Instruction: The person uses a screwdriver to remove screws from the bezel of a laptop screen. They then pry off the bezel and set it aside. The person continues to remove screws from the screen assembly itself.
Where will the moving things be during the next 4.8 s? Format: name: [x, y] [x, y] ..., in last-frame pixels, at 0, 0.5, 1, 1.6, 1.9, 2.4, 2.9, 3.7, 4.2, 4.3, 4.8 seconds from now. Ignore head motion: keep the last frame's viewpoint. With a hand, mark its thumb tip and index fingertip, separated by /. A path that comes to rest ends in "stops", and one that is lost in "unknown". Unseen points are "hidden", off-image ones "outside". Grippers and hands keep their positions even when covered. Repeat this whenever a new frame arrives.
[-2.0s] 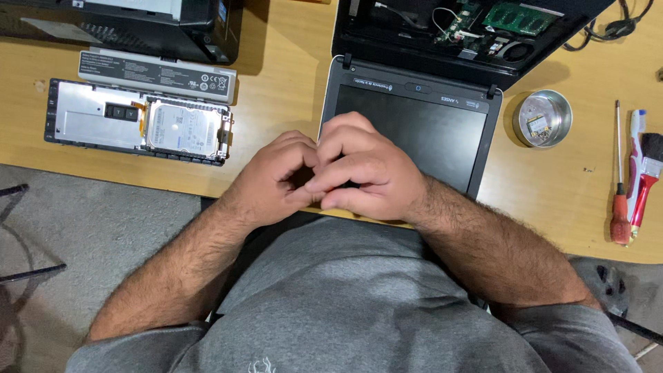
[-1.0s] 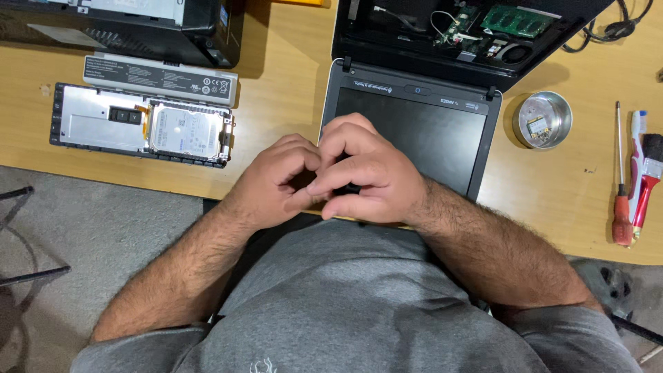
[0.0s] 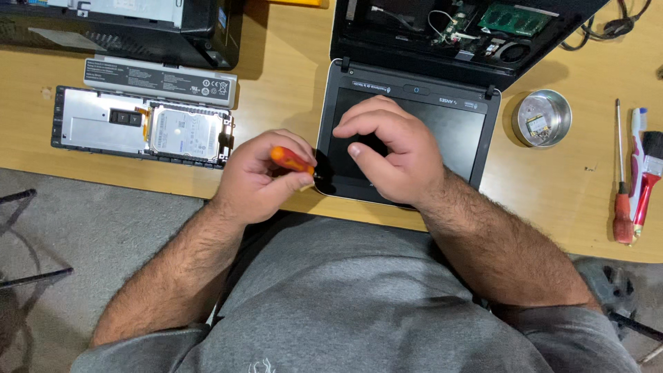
red and orange precision screwdriver: [293, 162] [270, 148] [269, 150] [339, 130] [369, 91] [365, 101] [363, 94] [371, 81] [379, 45] [377, 44] [368, 49]
left hand: [316, 176]/[307, 159] [290, 155]/[274, 141] [289, 162]/[275, 145] [361, 146]/[356, 125] [390, 106]/[381, 89] [384, 117]/[380, 100] [378, 116]/[379, 97] [315, 46]/[327, 35] [327, 87]/[331, 65] [325, 87]/[332, 70] [328, 86]/[335, 65]
right hand: [350, 144]/[337, 134] [322, 165]/[326, 142] [361, 158]/[353, 155] [619, 185]/[617, 186] [610, 184]/[606, 204] [606, 175]/[602, 177] [656, 181]/[644, 174] [377, 103]/[385, 72] [384, 48]/[388, 18] [382, 47]/[386, 18] [373, 53]/[373, 28]

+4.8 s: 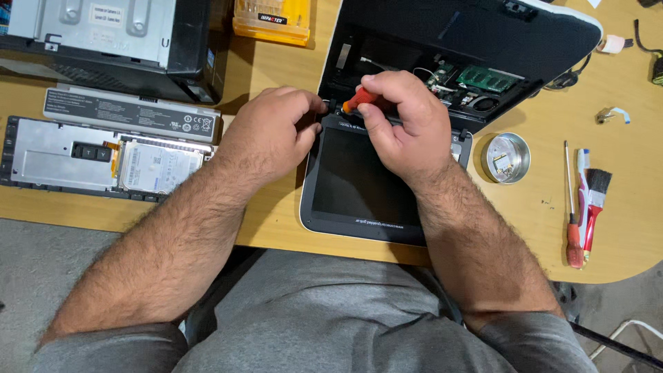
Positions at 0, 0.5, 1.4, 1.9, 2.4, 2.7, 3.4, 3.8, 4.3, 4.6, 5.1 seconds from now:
left hand: [315, 125]/[322, 106] [318, 128]/[321, 110] [332, 112]/[344, 74] [355, 111]/[348, 92] [344, 107]/[359, 79] [358, 110]/[355, 89] [327, 114]/[335, 85] [332, 120]/[342, 90] [348, 107]/[365, 66] [361, 119]/[373, 66] [357, 115]/[366, 55]
right hand: [363, 102]/[365, 81] [338, 97]/[350, 88] [369, 83]/[350, 76] [344, 112]/[348, 100] [366, 89]/[350, 82] [353, 99]/[351, 85] [372, 92]/[360, 88] [352, 101]/[353, 91] [359, 104]/[356, 81] [362, 93]/[359, 75] [358, 96]/[353, 86]

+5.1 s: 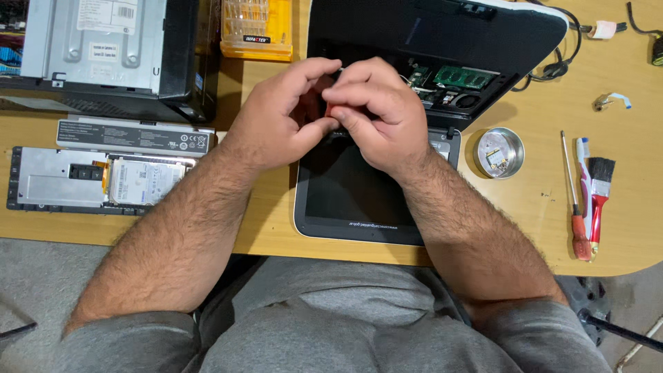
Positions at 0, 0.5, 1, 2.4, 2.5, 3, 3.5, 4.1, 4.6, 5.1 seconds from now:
red and orange precision screwdriver: [333, 108] [333, 105] [332, 105] [313, 98] [314, 96] [315, 97] [318, 97] [331, 104] [356, 92] [339, 101]
left hand: [336, 122]/[337, 65] [342, 124]/[341, 69] [332, 123]/[340, 83] [324, 112]/[318, 105] [325, 112]/[316, 101] [327, 112]/[317, 103] [328, 113]/[317, 105] [329, 120]/[324, 107] [285, 70]/[283, 62] [289, 89]/[300, 79]
right hand: [332, 104]/[326, 95] [332, 106]/[329, 91] [335, 103]/[330, 91] [363, 105]/[347, 97] [362, 105]/[346, 96] [360, 108]/[343, 97] [357, 108]/[342, 97] [323, 127]/[329, 84] [363, 91]/[370, 64] [345, 102]/[350, 75]

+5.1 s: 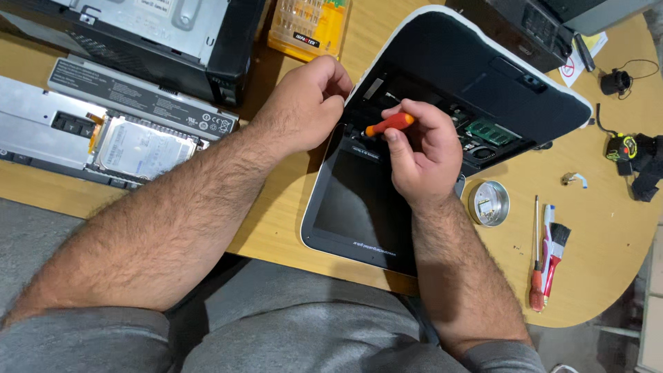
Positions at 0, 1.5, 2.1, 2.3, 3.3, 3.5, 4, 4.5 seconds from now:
red and orange precision screwdriver: [386, 125] [382, 127] [384, 126] [385, 125] [398, 127] [405, 131] [397, 146] [381, 114]
left hand: [333, 99]/[347, 93] [334, 101]/[348, 93] [337, 100]/[347, 94] [337, 102]/[347, 93] [339, 116]/[340, 116] [361, 138]/[367, 122] [389, 155]/[384, 145] [390, 127]/[397, 115]
right hand: [393, 128]/[405, 105] [392, 122]/[402, 116] [397, 125]/[398, 107] [396, 123]/[400, 107] [411, 125]/[412, 107] [414, 132]/[421, 109] [388, 150]/[401, 132] [404, 160]/[412, 133]

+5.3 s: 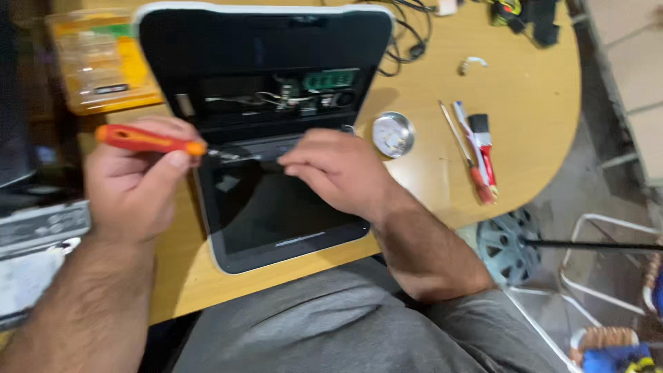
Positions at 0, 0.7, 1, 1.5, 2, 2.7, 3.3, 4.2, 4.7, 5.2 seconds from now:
red and orange precision screwdriver: [164, 144] [188, 143] [190, 144] [187, 144] [190, 142] [382, 267] [421, 205] stops
left hand: [185, 148]/[188, 140] [194, 148]/[196, 149] [200, 151]/[200, 147] [201, 153]/[201, 147] [203, 156]/[201, 145] [346, 279]/[344, 255] [280, 260]/[280, 238] [289, 262]/[271, 239] [305, 263]/[274, 232] [305, 262]/[282, 239]
right hand: [294, 165]/[284, 161] [465, 173]/[466, 192] [461, 168]/[466, 183] [469, 165]/[465, 171] [483, 170]/[485, 178] [376, 285]/[370, 277] [414, 211]/[421, 208] [334, 249]/[330, 227] [324, 254]/[330, 232] [335, 253]/[332, 230]

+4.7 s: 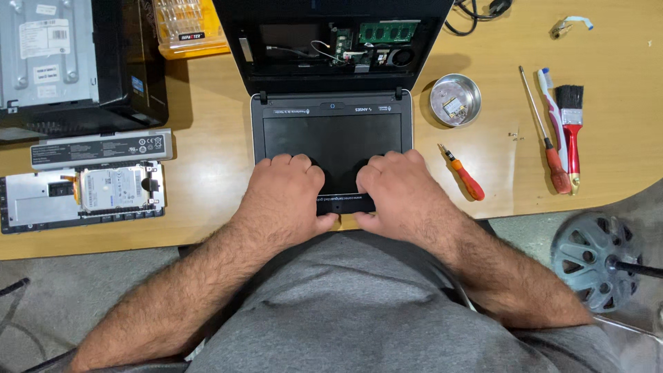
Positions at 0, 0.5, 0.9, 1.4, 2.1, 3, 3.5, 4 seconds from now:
left hand: [335, 216]/[311, 183] [336, 218]/[318, 192] [339, 218]/[326, 193] [341, 218]/[327, 195] [359, 220]/[352, 199] [362, 225]/[355, 192] [358, 223]/[347, 203] [292, 227]/[281, 198]
right hand: [356, 214]/[365, 193] [367, 214]/[368, 191] [374, 213]/[370, 192] [387, 216]/[383, 188] [385, 218]/[395, 195] [371, 219]/[381, 196] [378, 225]/[383, 199] [375, 221]/[377, 198]

